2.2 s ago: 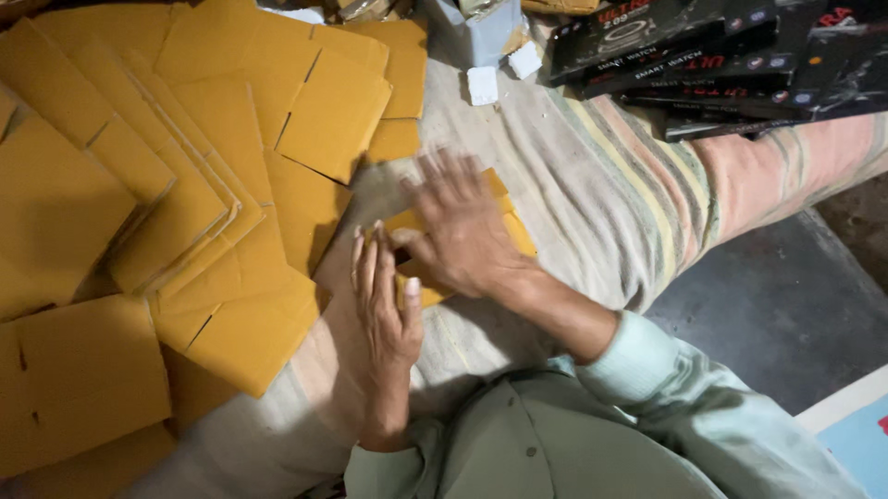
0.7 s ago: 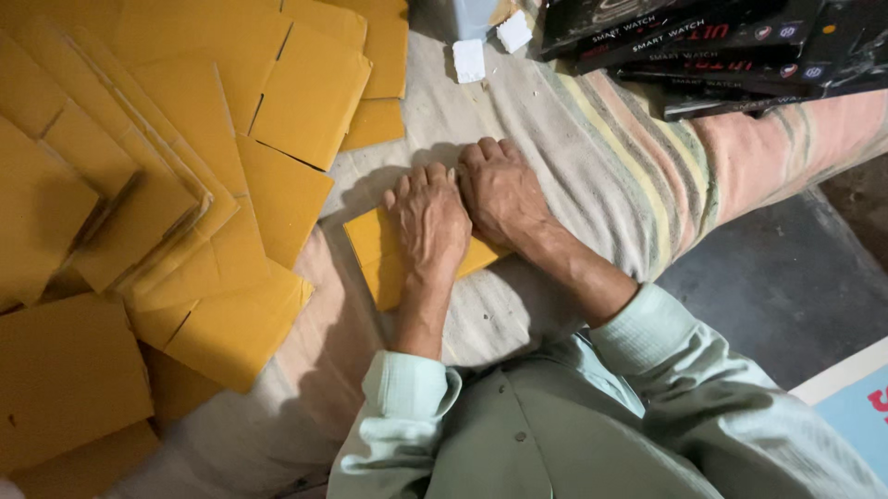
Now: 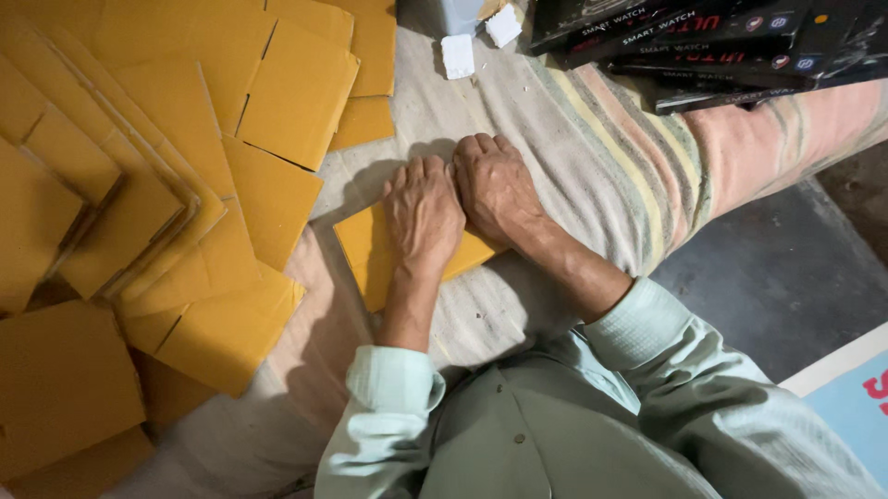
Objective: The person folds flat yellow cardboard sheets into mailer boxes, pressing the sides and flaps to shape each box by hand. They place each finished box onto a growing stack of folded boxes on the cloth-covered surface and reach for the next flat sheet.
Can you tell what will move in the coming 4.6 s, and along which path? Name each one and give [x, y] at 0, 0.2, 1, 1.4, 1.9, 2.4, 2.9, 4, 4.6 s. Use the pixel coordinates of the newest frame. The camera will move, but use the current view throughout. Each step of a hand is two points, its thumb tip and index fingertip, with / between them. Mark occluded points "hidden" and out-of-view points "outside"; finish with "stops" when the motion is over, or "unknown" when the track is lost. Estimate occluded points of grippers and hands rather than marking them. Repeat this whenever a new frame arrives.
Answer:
left hand: [448, 170]/[440, 178] [400, 196]/[390, 197] [375, 210]/[368, 209] [363, 211]/[360, 218] [400, 223]/[370, 189] [403, 209]/[368, 179] [394, 231]/[355, 202] [380, 232]/[345, 203] [443, 297]/[405, 246]
right hand: [451, 174]/[458, 166] [456, 171]/[460, 158] [430, 176]/[441, 162] [371, 213]/[388, 198] [405, 228]/[409, 172] [408, 213]/[419, 153] [467, 190]/[475, 141] [470, 187]/[481, 129] [451, 303]/[435, 228]

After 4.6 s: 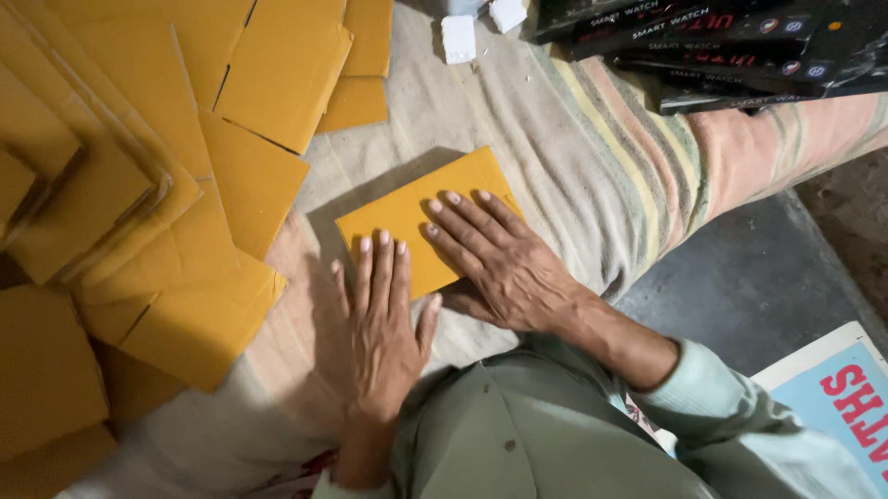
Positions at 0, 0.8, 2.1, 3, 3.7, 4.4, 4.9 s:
left hand: [435, 293]/[397, 238] [416, 290]/[322, 246] [422, 222]/[377, 181] [404, 205]/[362, 170] [396, 188]/[369, 155] [361, 181]/[353, 191] [369, 198]/[341, 173]
right hand: [443, 300]/[430, 222] [434, 270]/[416, 204] [436, 216]/[443, 155] [426, 193]/[438, 136] [413, 172]/[427, 124] [442, 159]/[454, 148] [440, 162]/[460, 125]

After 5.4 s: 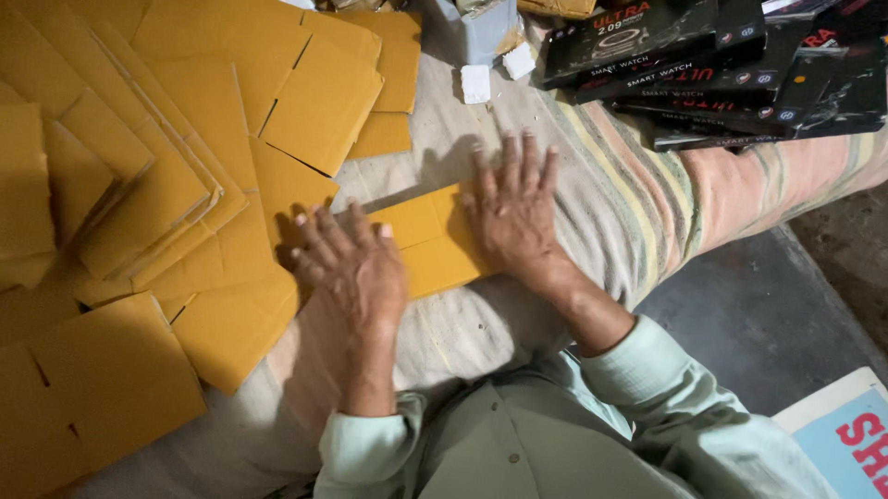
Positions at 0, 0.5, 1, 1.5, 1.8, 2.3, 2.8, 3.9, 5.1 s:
yellow cardboard mailer box: [431, 241] [428, 243] [431, 240] [435, 242] [436, 243] [435, 244] [441, 236] [428, 216] [439, 250]
left hand: [387, 228]/[352, 200] [381, 229]/[343, 204] [390, 222]/[353, 195] [393, 220]/[357, 192] [392, 211]/[382, 204] [394, 217]/[385, 207] [447, 289]/[396, 227] [400, 268]/[319, 222] [394, 333]/[356, 276]
right hand: [460, 195]/[478, 143] [459, 198]/[477, 147] [460, 197]/[476, 143] [457, 194]/[471, 141] [454, 193]/[467, 166] [442, 198]/[459, 181] [465, 293]/[457, 195] [499, 227]/[494, 161] [347, 265]/[346, 220]

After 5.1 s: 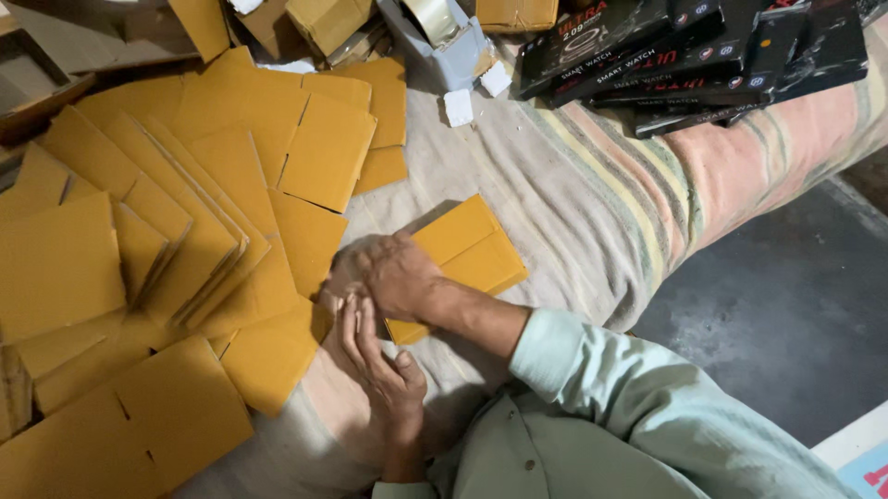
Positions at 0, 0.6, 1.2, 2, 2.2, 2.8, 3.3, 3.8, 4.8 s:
yellow cardboard mailer box: [441, 268] [467, 268] [463, 264] [458, 270] [456, 265] [445, 253] stops
left hand: [399, 349]/[363, 301] [447, 245]/[431, 224] [452, 224]/[439, 232] [446, 259]/[418, 226] [483, 331]/[433, 251] [463, 310]/[404, 245] [463, 309]/[415, 241] [458, 311]/[408, 251] [456, 291]/[409, 250]
right hand: [363, 292]/[358, 252] [477, 215]/[490, 196] [464, 232]/[471, 191] [450, 240]/[460, 206] [475, 302]/[446, 233] [482, 308]/[431, 220] [464, 301]/[438, 233] [476, 275]/[453, 227] [487, 292]/[471, 221]

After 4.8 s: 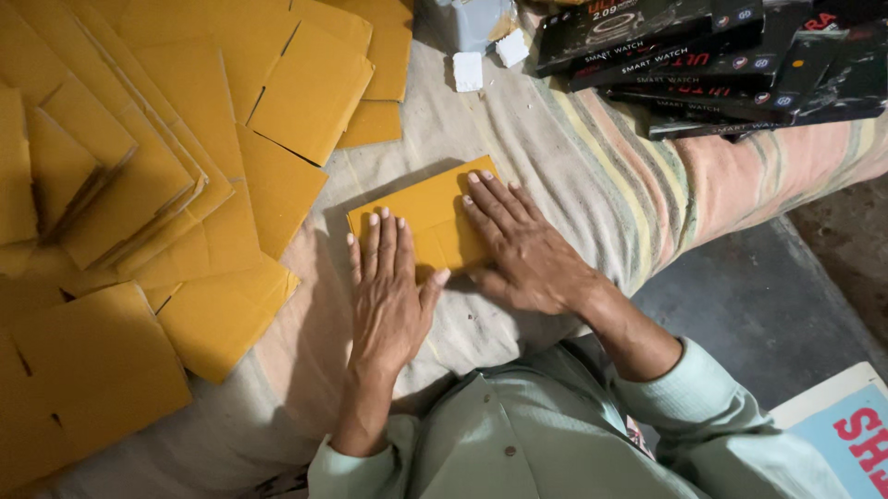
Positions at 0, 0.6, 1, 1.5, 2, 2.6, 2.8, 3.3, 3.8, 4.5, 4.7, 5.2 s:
left hand: [443, 268]/[398, 218] [421, 239]/[377, 202] [379, 254]/[340, 217] [405, 241]/[365, 207] [385, 225]/[351, 196] [368, 225]/[332, 201] [406, 206]/[373, 177] [387, 210]/[348, 188] [399, 210]/[366, 211] [397, 211]/[364, 207] [376, 209]/[364, 202] [399, 211]/[365, 208]
right hand: [476, 273]/[471, 196] [452, 231]/[466, 171] [490, 214]/[507, 155] [457, 210]/[473, 152] [453, 188]/[466, 137] [479, 180]/[497, 126] [427, 193]/[442, 138] [437, 189]/[461, 134] [442, 196]/[465, 154] [447, 197]/[456, 155] [447, 194]/[456, 154] [433, 209]/[453, 154]

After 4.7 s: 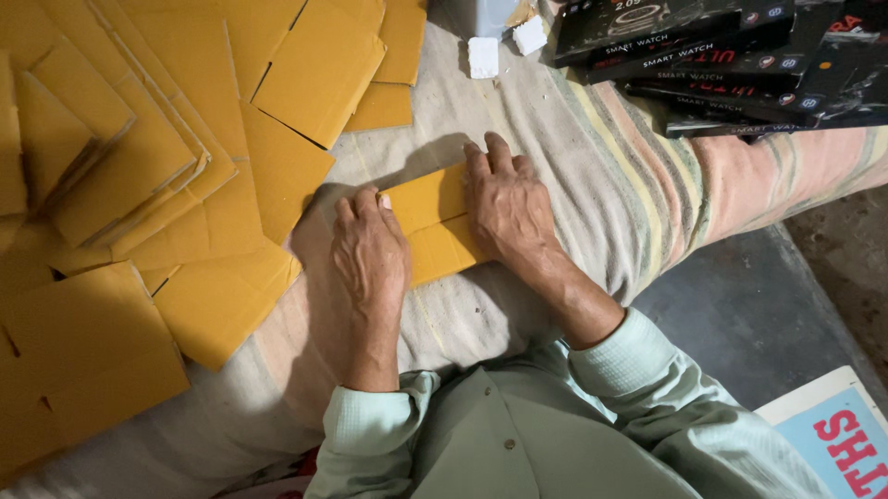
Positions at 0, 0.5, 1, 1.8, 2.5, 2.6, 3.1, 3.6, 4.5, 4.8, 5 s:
left hand: [386, 196]/[373, 189] [410, 199]/[374, 195] [389, 197]/[373, 191] [413, 205]/[369, 186] [421, 194]/[415, 187] [419, 191]/[411, 191] [423, 185]/[414, 186] [416, 172]/[393, 184] [407, 210]/[366, 183] [399, 209]/[372, 177] [398, 214]/[374, 179]
right hand: [459, 183]/[470, 143] [445, 199]/[468, 143] [445, 199]/[468, 143] [448, 200]/[473, 148] [427, 194]/[433, 169] [426, 192]/[433, 174] [441, 172]/[451, 158] [442, 168]/[467, 161] [443, 208]/[471, 148] [453, 199]/[471, 146] [465, 191]/[468, 147]

